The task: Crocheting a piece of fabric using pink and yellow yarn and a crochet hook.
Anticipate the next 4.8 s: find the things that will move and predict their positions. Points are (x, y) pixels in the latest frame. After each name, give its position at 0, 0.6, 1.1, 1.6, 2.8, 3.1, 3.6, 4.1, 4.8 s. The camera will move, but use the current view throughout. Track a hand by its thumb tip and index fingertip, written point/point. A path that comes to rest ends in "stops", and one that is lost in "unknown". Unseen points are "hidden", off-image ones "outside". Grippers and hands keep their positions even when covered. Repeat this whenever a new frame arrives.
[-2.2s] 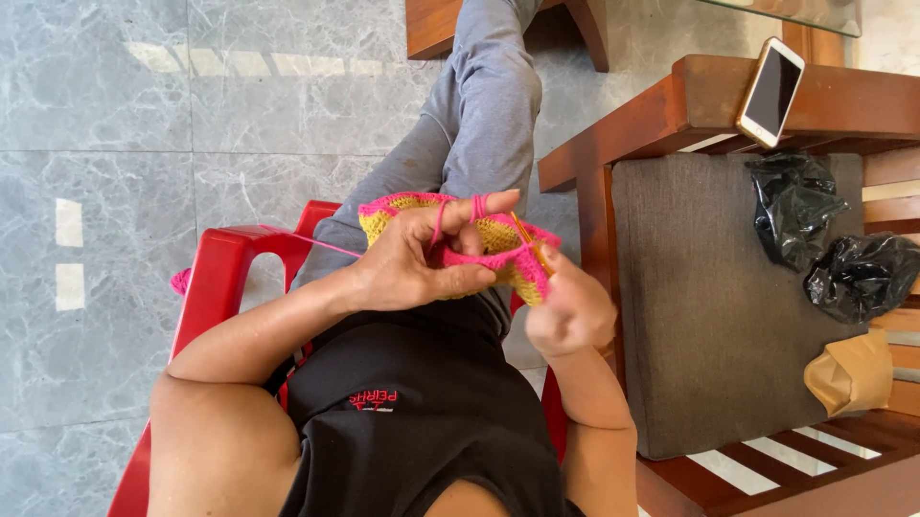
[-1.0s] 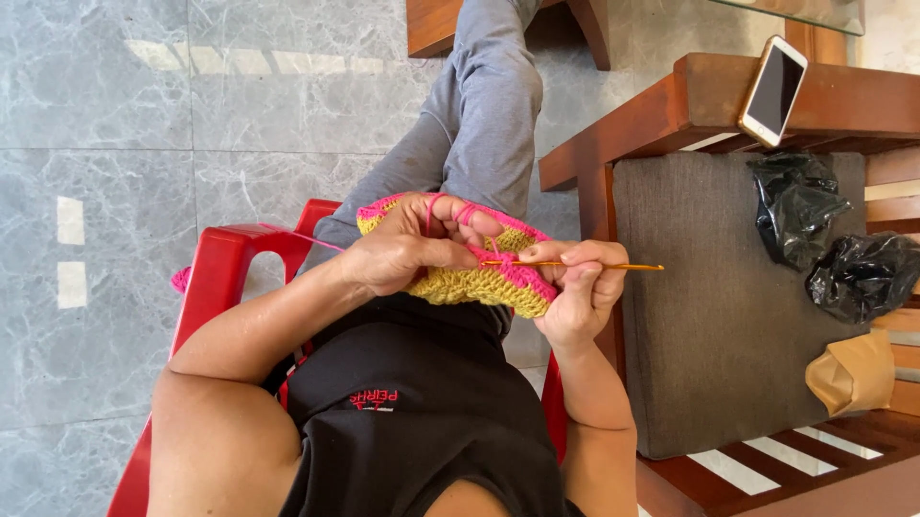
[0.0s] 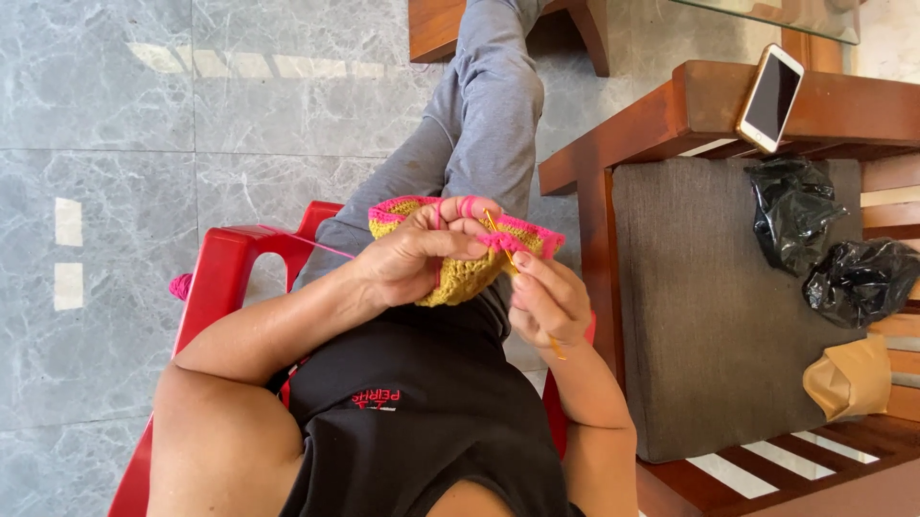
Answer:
yellow and pink crochet piece: (464, 253) (467, 258) (462, 248) (465, 253) (471, 274) (472, 270) (467, 257) stops
orange metal crochet hook: (525, 284) (556, 278) (536, 284) (554, 295) (550, 285) (559, 289) (537, 313) (556, 303) (562, 324)
left hand: (485, 250)/(500, 212) (494, 279)/(509, 208) (512, 276)/(501, 182) (487, 269)/(503, 191) (417, 215)/(487, 177) (470, 322)/(494, 150) (516, 302)/(478, 160) (493, 294)/(482, 155) (487, 292)/(504, 172)
right hand: (515, 288)/(515, 280) (576, 280)/(553, 272) (514, 277)/(518, 269) (569, 314)/(559, 293) (575, 277)/(550, 276) (578, 284)/(558, 283) (517, 311)/(523, 296) (565, 320)/(556, 298) (568, 341)/(562, 316)

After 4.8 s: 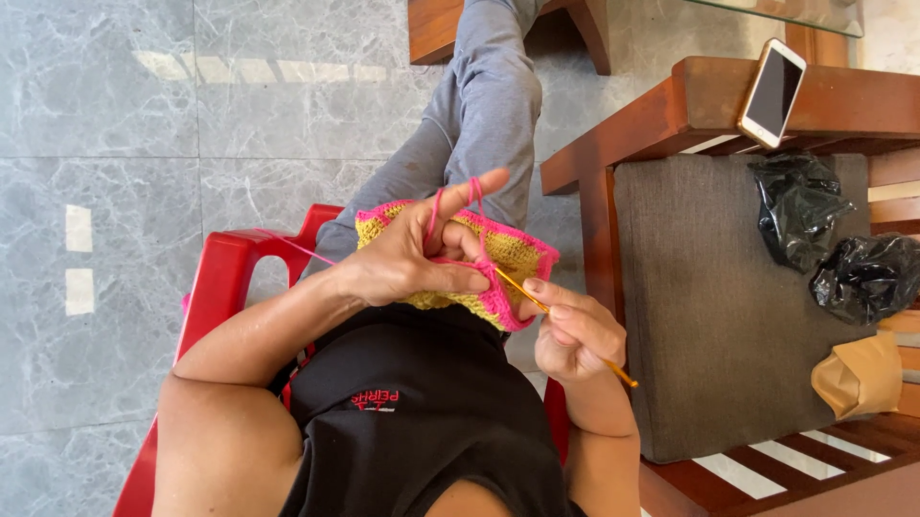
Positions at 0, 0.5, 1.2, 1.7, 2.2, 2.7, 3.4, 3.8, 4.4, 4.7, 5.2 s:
orange metal crochet hook: (561, 323) (556, 324) (574, 284) (571, 294) (587, 282) (585, 287) (554, 306) (559, 263) (576, 265) stops
left hand: (485, 293)/(501, 173) (470, 286)/(506, 197) (493, 288)/(493, 171) (480, 280)/(502, 185) (489, 271)/(499, 233) (489, 270)/(495, 243) (489, 265)/(495, 237) (478, 251)/(492, 225) stops
right hand: (567, 340)/(561, 316) (564, 344)/(557, 321) (597, 290)/(577, 283) (586, 312)/(571, 296) (607, 288)/(589, 282) (598, 291)/(582, 282) (550, 317)/(552, 301) (586, 276)/(568, 260) (597, 268)/(578, 261) (597, 269)/(580, 261) (591, 272)/(576, 263)

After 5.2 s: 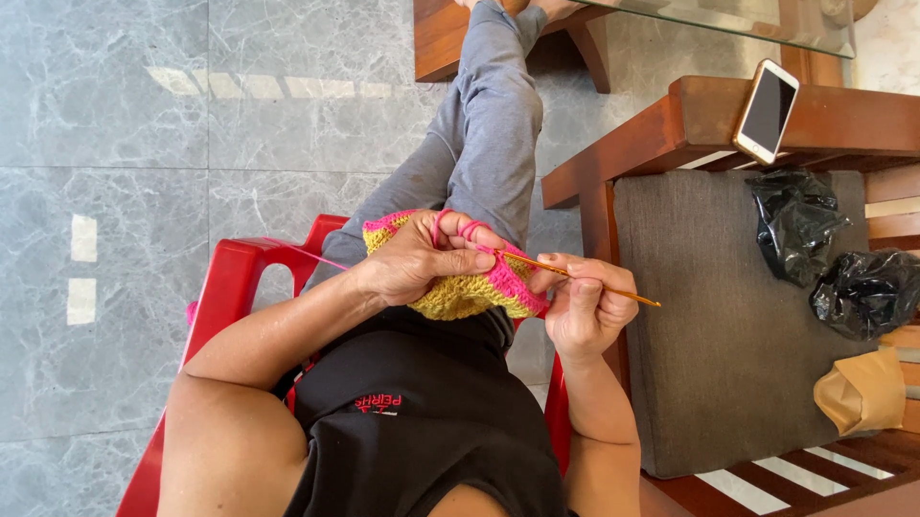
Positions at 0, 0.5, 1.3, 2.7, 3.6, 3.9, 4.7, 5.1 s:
orange metal crochet hook: (576, 277) (580, 278) (557, 258) (558, 283) (565, 259) (572, 260) (576, 276) (577, 275)
left hand: (489, 262)/(495, 241) (489, 266)/(496, 244) (490, 289)/(498, 260) (496, 266)/(494, 207) (494, 259)/(495, 217) (488, 253)/(479, 230) (489, 249)/(478, 240) (490, 247)/(474, 227)
right hand: (593, 281)/(578, 273) (595, 280)/(580, 274) (580, 250)/(563, 255) (575, 293)/(558, 281) (590, 253)/(574, 254) (598, 258)/(581, 257) (595, 284)/(577, 273) (597, 281)/(580, 270)

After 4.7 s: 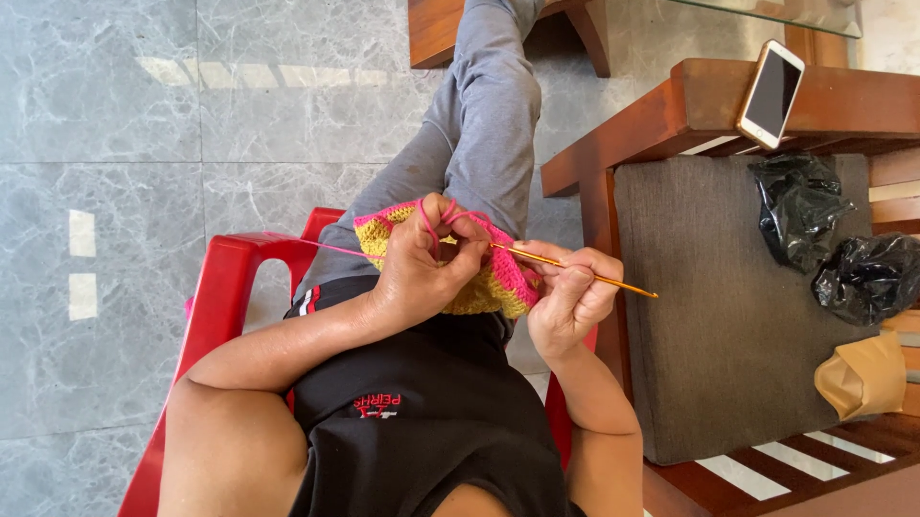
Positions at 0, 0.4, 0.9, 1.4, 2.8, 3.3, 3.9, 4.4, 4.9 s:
yellow and pink crochet piece: (457, 267) (457, 268) (456, 270) (460, 276) (451, 268) (454, 268) (445, 268) (439, 255) (520, 181)
orange metal crochet hook: (574, 269) (575, 267) (560, 238) (557, 241) (564, 264) (556, 285) (532, 260) (526, 239) (700, 233)
left hand: (484, 242)/(474, 233) (485, 240)/(469, 220) (508, 263)/(491, 210) (486, 233)/(483, 234) (476, 278)/(484, 171) (454, 288)/(506, 210) (494, 266)/(468, 156) (501, 266)/(488, 178) (569, 234)/(597, 136)
right hand: (593, 276)/(575, 265) (595, 273)/(578, 262) (578, 232)/(563, 235) (576, 232)/(561, 237) (585, 266)/(565, 262) (576, 294)/(552, 284) (549, 263)/(530, 254) (514, 253)/(511, 241) (662, 216)/(644, 204)

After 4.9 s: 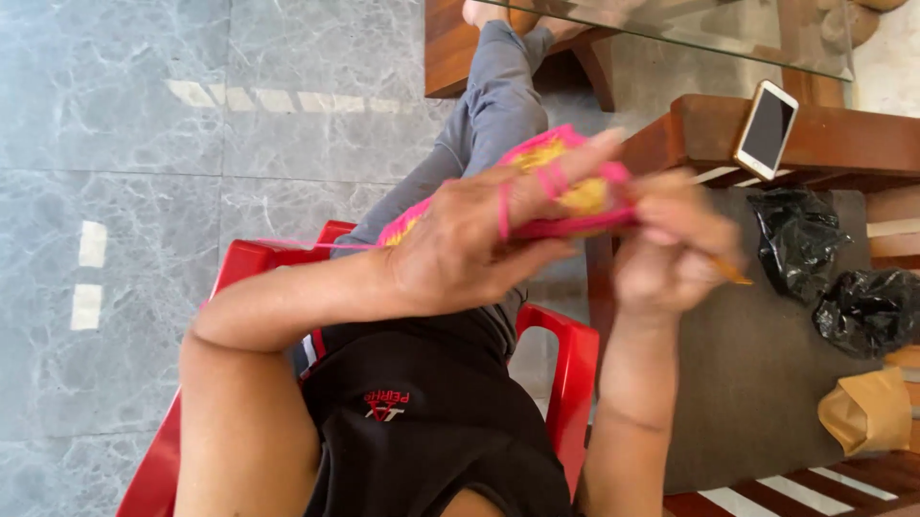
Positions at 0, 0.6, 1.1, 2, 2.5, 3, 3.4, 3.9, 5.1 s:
yellow and pink crochet piece: (525, 190) (465, 259) (466, 259) (465, 262) (465, 260) (462, 262) (470, 264) (462, 255) (459, 260)
orange metal crochet hook: (690, 241) (558, 240) (551, 280) (524, 287) (558, 294) (551, 258) (570, 274) (553, 284) (564, 287)
left hand: (569, 239)/(595, 146) (513, 251)/(508, 173) (510, 264)/(509, 194) (499, 251)/(505, 200) (495, 259)/(500, 230) (510, 269)/(511, 240) (464, 201)/(458, 195) (516, 274)/(467, 157) (504, 279)/(511, 188)
right hand: (654, 225)/(639, 216) (566, 242)/(549, 237) (546, 266)/(538, 260) (517, 291)/(516, 287) (580, 291)/(571, 286) (571, 255)/(552, 257) (590, 267)/(571, 273) (562, 279)/(550, 276) (585, 295)/(568, 286)

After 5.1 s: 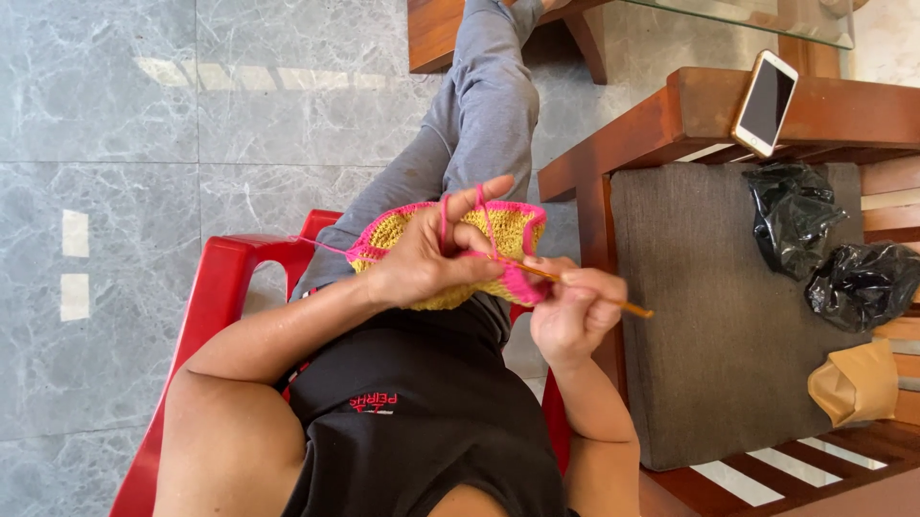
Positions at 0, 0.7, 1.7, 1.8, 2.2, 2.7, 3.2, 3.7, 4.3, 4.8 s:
orange metal crochet hook: (563, 283) (521, 274) (569, 298) (568, 297) (574, 291) (565, 305) (566, 273) (567, 263) (573, 286) (573, 288)
left hand: (502, 277)/(508, 180) (512, 280)/(483, 162) (491, 281)/(513, 196) (481, 279)/(512, 208) (478, 283)/(513, 218) (479, 280)/(510, 217) (502, 285)/(511, 197) (501, 284)/(513, 198) (493, 285)/(510, 204) (480, 283)/(509, 215)
right hand: (586, 292)/(568, 282) (509, 277)/(508, 272) (576, 301)/(567, 294) (579, 301)/(568, 294) (587, 286)/(576, 285) (571, 297)/(565, 299) (586, 274)/(572, 272) (591, 265)/(576, 262) (586, 294)/(574, 283) (591, 297)/(573, 287)

